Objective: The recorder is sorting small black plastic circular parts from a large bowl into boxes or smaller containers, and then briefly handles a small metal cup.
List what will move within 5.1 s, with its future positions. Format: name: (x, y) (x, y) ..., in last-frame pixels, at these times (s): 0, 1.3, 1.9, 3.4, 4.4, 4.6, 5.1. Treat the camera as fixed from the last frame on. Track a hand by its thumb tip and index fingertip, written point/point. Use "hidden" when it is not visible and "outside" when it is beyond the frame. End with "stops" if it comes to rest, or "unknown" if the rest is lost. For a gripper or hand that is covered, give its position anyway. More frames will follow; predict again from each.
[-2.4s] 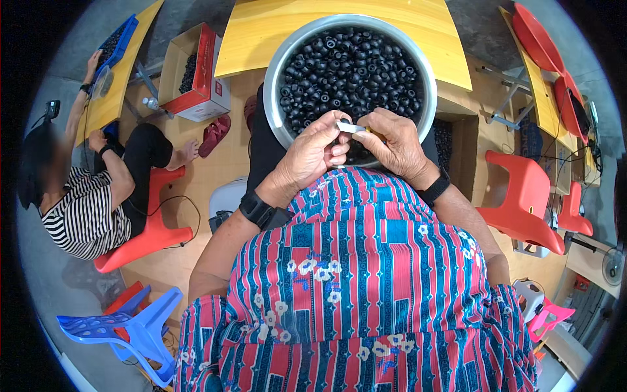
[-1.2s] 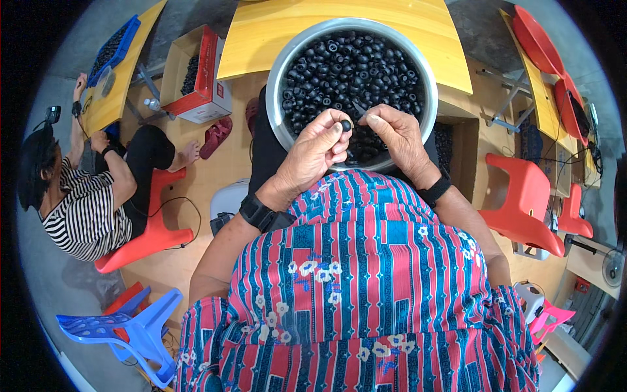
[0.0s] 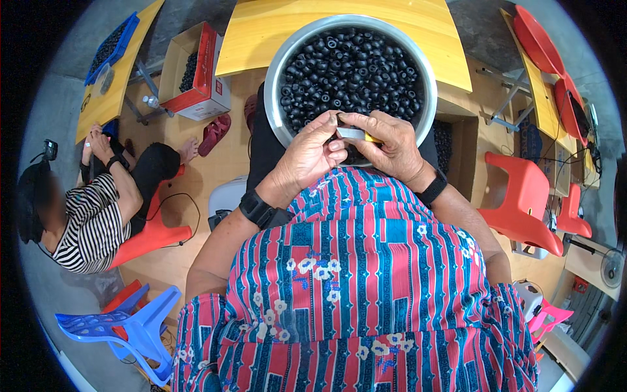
small yellow-handled knife: (362, 135) (376, 97) (371, 102) (373, 128) (362, 135) (362, 133) (369, 104)
left hand: (333, 120)/(344, 117) (325, 133)/(330, 119) (327, 134)/(326, 123) (343, 129)/(356, 128) (340, 124)/(349, 124) (340, 124)/(349, 124) (343, 131)/(351, 133)
right hand: (354, 143)/(346, 117) (376, 108)/(368, 100) (371, 113)/(365, 106) (355, 141)/(349, 121) (357, 141)/(359, 131) (357, 140)/(359, 129) (369, 114)/(373, 116)

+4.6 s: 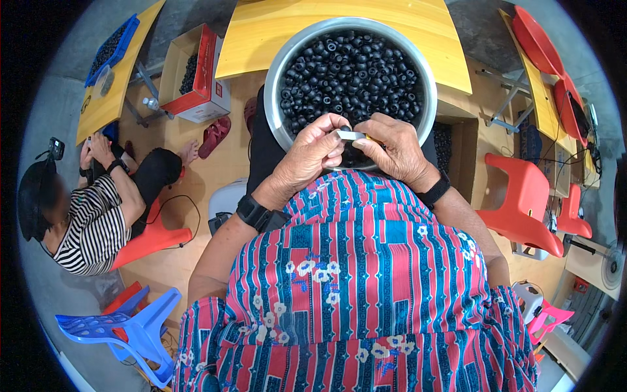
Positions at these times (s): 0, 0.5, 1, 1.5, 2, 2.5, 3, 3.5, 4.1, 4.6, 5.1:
small yellow-handled knife: (362, 136) (369, 107) (367, 128) (364, 142) (362, 136) (362, 135) (368, 107) (367, 107) (367, 108) (382, 116) (375, 128)
black plastic round part: (346, 130) (348, 137) (346, 129) (346, 134) (342, 126) (345, 129) (318, 125) hidden hidden hidden hidden
black plastic round part: hidden hidden hidden hidden hidden hidden hidden hidden hidden (345, 112) (355, 128)
left hand: (340, 128)/(349, 128) (343, 134)/(351, 137) (338, 127)/(348, 127) (341, 135)/(352, 127) (335, 126)/(343, 124) (339, 127)/(346, 125) (309, 110)/(324, 110) (329, 114)/(334, 103) (329, 115)/(338, 104) (337, 117)/(342, 109) (346, 122)/(351, 125)
right hand: (357, 144)/(359, 132) (369, 117)/(373, 119) (353, 139)/(350, 119) (361, 143)/(348, 125) (354, 146)/(359, 137) (354, 144)/(357, 134) (370, 115)/(371, 119) (370, 114)/(370, 120) (370, 114)/(369, 119) (368, 119)/(365, 116) (356, 139)/(355, 115)

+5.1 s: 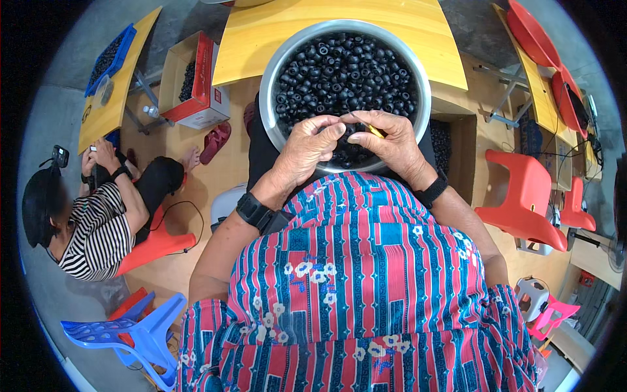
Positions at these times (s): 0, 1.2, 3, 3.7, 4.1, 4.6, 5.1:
small yellow-handled knife: (370, 128) (356, 134) stops
black plastic round part: (351, 128) (336, 125) stops
left hand: (341, 124)/(347, 126) (328, 119)/(342, 123) (330, 120)/(344, 125) stops
right hand: (352, 140)/(350, 116) (351, 141)/(356, 136) (352, 139)/(356, 132) stops

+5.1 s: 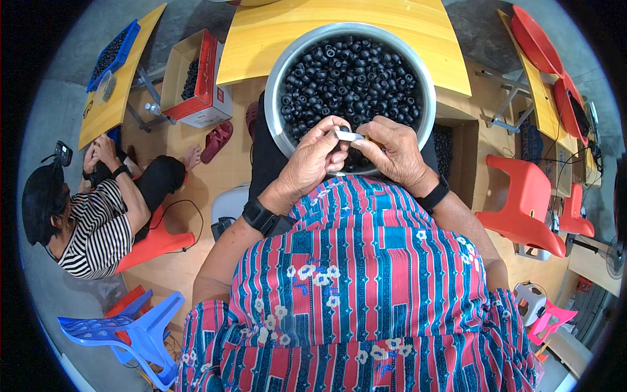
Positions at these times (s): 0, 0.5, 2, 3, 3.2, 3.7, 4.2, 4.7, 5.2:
small yellow-handled knife: (362, 137) (361, 118) (373, 124) (361, 138) (362, 136) (362, 135) (362, 136) (362, 137) (359, 125)
right hand: (356, 143)/(361, 135) (366, 125)/(370, 126) (358, 134)/(358, 117) (355, 147)/(361, 135) stops

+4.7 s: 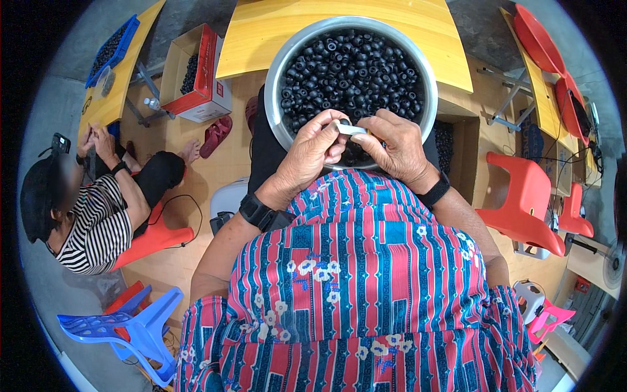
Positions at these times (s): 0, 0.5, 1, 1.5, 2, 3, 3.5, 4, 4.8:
small yellow-handled knife: (362, 130) (359, 119) (393, 95) (390, 94) (387, 95) (369, 126) (376, 119) (360, 133) (359, 134)
black plastic round part: (344, 123) (344, 127) (321, 129) hidden hidden hidden hidden hidden hidden
left hand: (335, 121)/(350, 123) (337, 123)/(349, 126) (311, 109)/(324, 109) (351, 120)/(360, 108) (351, 121)/(359, 111) (340, 120)/(356, 125) (338, 118)/(352, 123) (333, 113)/(346, 128) (332, 114)/(345, 127)
right hand: (356, 139)/(361, 129) (359, 125)/(365, 123) (393, 102)/(384, 109) (393, 103)/(383, 110) (391, 103)/(381, 110) (353, 138)/(351, 123) (362, 127)/(363, 116) (353, 140)/(363, 135) (352, 141)/(364, 137)

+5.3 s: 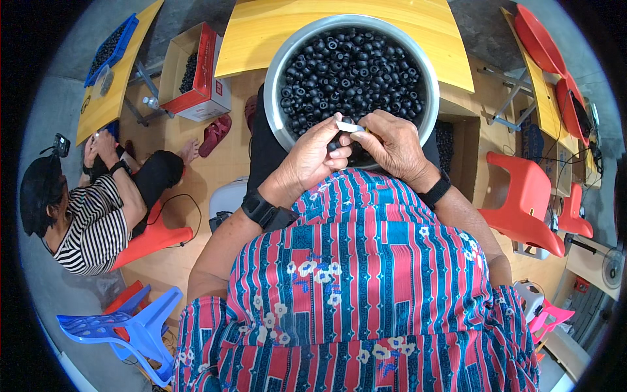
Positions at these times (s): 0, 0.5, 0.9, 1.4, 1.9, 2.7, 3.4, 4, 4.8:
small yellow-handled knife: (360, 128) (360, 129) (367, 105) (361, 124) (362, 128) (363, 128) (364, 108) (364, 123) hidden
left hand: (335, 114)/(348, 126) (336, 114)/(348, 126) (339, 116)/(349, 128) (334, 112)/(345, 121) (335, 113)/(349, 124) (336, 114)/(346, 122) (338, 116)/(348, 125) (337, 123)/(350, 118) (495, 123)/(471, 122)
right hand: (354, 136)/(364, 131) (353, 137)/(364, 133) (371, 112)/(373, 118) (362, 128)/(365, 127) (358, 135)/(363, 131) (356, 134)/(362, 131) (366, 117)/(367, 117) (345, 130)/(345, 124) (338, 108)/(338, 103)

